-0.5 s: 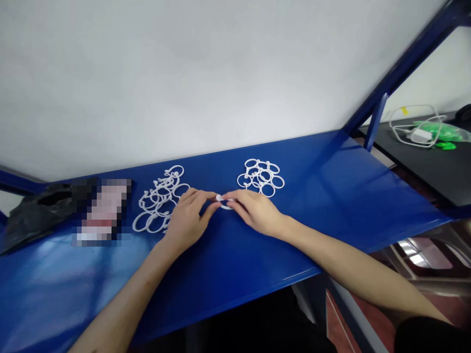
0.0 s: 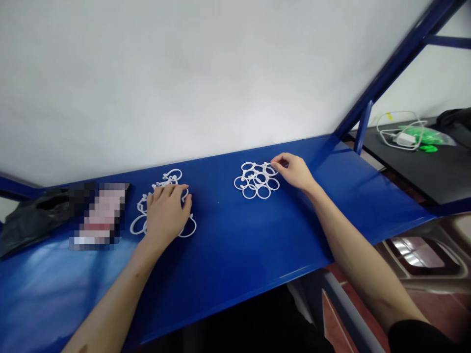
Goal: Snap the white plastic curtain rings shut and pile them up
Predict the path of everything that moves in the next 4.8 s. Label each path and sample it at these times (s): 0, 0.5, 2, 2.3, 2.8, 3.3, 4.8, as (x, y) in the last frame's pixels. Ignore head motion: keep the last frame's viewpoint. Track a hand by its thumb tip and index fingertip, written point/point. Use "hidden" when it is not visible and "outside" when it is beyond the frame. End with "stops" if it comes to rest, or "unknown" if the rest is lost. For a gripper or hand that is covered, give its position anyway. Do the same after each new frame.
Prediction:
white plastic curtain ring: (181, 193) (182, 193) (221, 203) (222, 207) (232, 183) (247, 174) hidden
left hand: (190, 195)/(189, 187) (187, 198)/(187, 197) (217, 204)/(214, 193) (216, 205)/(218, 208) (210, 201)/(208, 196) (177, 193)/(175, 185) (212, 200)/(210, 201)
right hand: (273, 162)/(272, 164) (273, 166)/(272, 167) (230, 206)/(223, 194) (229, 210)/(220, 206) (237, 188)/(233, 181) (249, 176)/(247, 172) (219, 230)/(226, 196)

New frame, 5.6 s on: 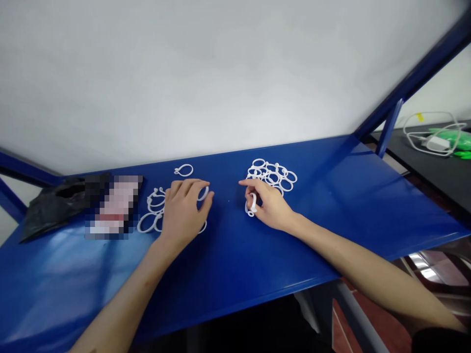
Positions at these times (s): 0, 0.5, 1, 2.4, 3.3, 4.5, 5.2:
white plastic curtain ring: (252, 204) (246, 211) (238, 201) (269, 179) hidden hidden hidden
white plastic curtain ring: (202, 192) (206, 192) (206, 192) (206, 192) (235, 206) (275, 176) hidden
left hand: (210, 192)/(209, 185) (247, 224)/(245, 215) (232, 205)/(236, 197) (205, 192)/(199, 184) (229, 202)/(229, 201) (181, 192)/(185, 183) (176, 186)/(181, 183)
right hand: (252, 199)/(239, 184) (243, 204)/(232, 192) (241, 204)/(234, 192) (268, 178)/(267, 179) (242, 207)/(237, 202) (277, 172)/(273, 174) (272, 172)/(269, 172)

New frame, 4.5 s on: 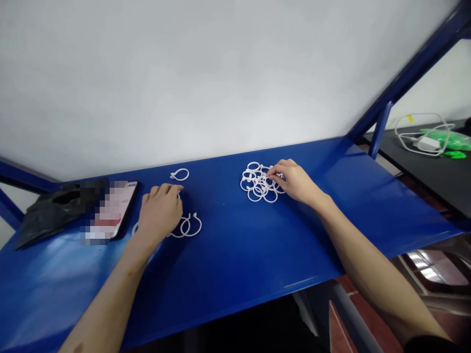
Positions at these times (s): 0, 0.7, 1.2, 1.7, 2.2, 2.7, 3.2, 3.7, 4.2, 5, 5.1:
white plastic curtain ring: (191, 226) (191, 226) (191, 226) (196, 218) (226, 210) (230, 219) (252, 173) (264, 174) hidden hidden hidden
white plastic curtain ring: (180, 175) (180, 175) (180, 175) (180, 175) (180, 175) (180, 175) (180, 175) (186, 178) (234, 197) (233, 216) (234, 215)
left hand: (178, 197)/(182, 188) (173, 190)/(177, 188) (183, 202)/(181, 201) (202, 209)/(198, 210) (220, 203)/(218, 205) (222, 211)/(223, 220) (207, 195)/(205, 191) (193, 180)/(191, 182) (227, 211)/(235, 209) (226, 212)/(227, 219) (226, 213)/(227, 220)
right hand: (271, 175)/(267, 177) (266, 175)/(263, 175) (256, 185)/(253, 185) (242, 201)/(236, 190) (235, 214)/(227, 203) (237, 220)/(226, 218) (256, 175)/(253, 174) (265, 172)/(262, 168) (237, 199)/(234, 191) (239, 216)/(230, 214) (241, 216)/(230, 216)

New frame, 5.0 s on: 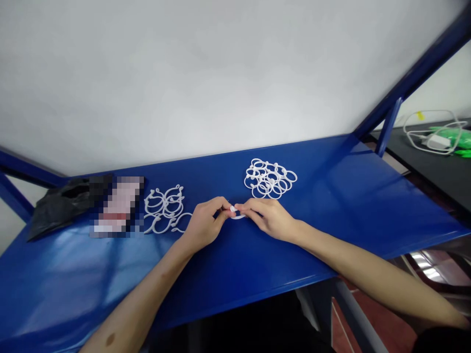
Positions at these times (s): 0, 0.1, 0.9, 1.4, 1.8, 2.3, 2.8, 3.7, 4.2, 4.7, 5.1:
white plastic curtain ring: (238, 212) (239, 211) (272, 170) hidden hidden hidden hidden hidden hidden hidden hidden
white plastic curtain ring: (174, 195) (174, 195) (177, 192) (179, 191) (204, 197) (227, 211) (231, 204) (237, 202) (280, 171) (279, 172) hidden
white plastic curtain ring: (173, 207) (173, 207) (173, 207) (173, 207) (173, 207) (173, 207) (173, 207) (173, 207) (179, 206) (183, 205) (202, 191)
left hand: (230, 208)/(232, 215) (230, 209)/(232, 216) (185, 190)/(188, 186) (186, 187)/(190, 183) (203, 185)/(200, 183) (224, 197)/(220, 198) (228, 197)/(228, 197) (233, 204)/(236, 197) (187, 200)/(193, 195) (187, 201)/(190, 202) (198, 187)/(195, 188)
right hand: (244, 212)/(234, 210) (246, 212)/(235, 212) (270, 170)/(269, 168) (271, 168)/(268, 167) (231, 221)/(227, 198) (230, 216)/(232, 203) (236, 204)/(235, 202) (241, 207)/(236, 204) (278, 171)/(278, 169) (277, 167)/(276, 169) (249, 195)/(247, 189)

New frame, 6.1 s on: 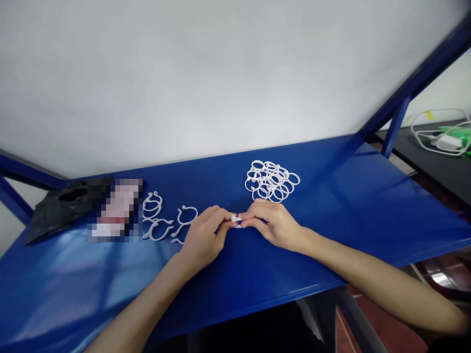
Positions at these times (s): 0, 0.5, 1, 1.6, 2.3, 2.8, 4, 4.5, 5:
white plastic curtain ring: (238, 220) (256, 187) (267, 175) hidden hidden hidden hidden hidden hidden
white plastic curtain ring: (188, 215) (191, 211) (193, 209) (235, 215) (237, 218) (258, 185) hidden hidden hidden
white plastic curtain ring: (182, 233) (182, 233) (182, 233) (182, 233) (182, 233) (182, 233) (230, 223) (234, 211) (236, 217)
left hand: (229, 217)/(234, 224) (206, 204)/(215, 195) (192, 200)/(194, 203) (231, 212)/(231, 199) (225, 213)/(227, 223) (205, 212)/(204, 204) (231, 209)/(230, 211) (228, 208)/(229, 209) (226, 213)/(229, 222)
right hand: (243, 222)/(240, 224) (256, 188)/(254, 187) (268, 175)/(264, 175) (243, 213)/(239, 203) (242, 218)/(234, 219) (258, 189)/(250, 185) (242, 222)/(234, 219) (245, 213)/(237, 210) (244, 219)/(236, 221)

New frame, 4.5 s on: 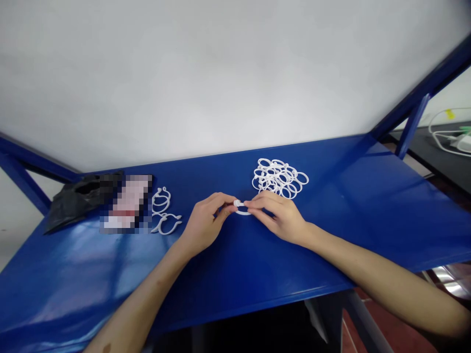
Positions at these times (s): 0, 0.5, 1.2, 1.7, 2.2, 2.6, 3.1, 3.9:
white plastic curtain ring: (242, 208) (243, 214) (286, 173) hidden hidden hidden hidden hidden
white plastic curtain ring: (161, 198) (161, 198) (180, 195) (192, 193) (192, 189) (204, 183) (249, 214) (247, 211)
left hand: (235, 205)/(236, 207) (233, 210)/(236, 219) (176, 191)/(179, 187) (200, 195)/(202, 184) (193, 192)/(191, 194) (199, 184)/(196, 185) (240, 211)/(240, 213) (238, 209)/(239, 215)
right hand: (252, 211)/(245, 208) (252, 217)/(243, 219) (280, 170)/(277, 172) (285, 175)/(281, 175) (285, 169)/(276, 169) (256, 204)/(248, 201) (251, 211)/(250, 209) (253, 209)/(247, 211)

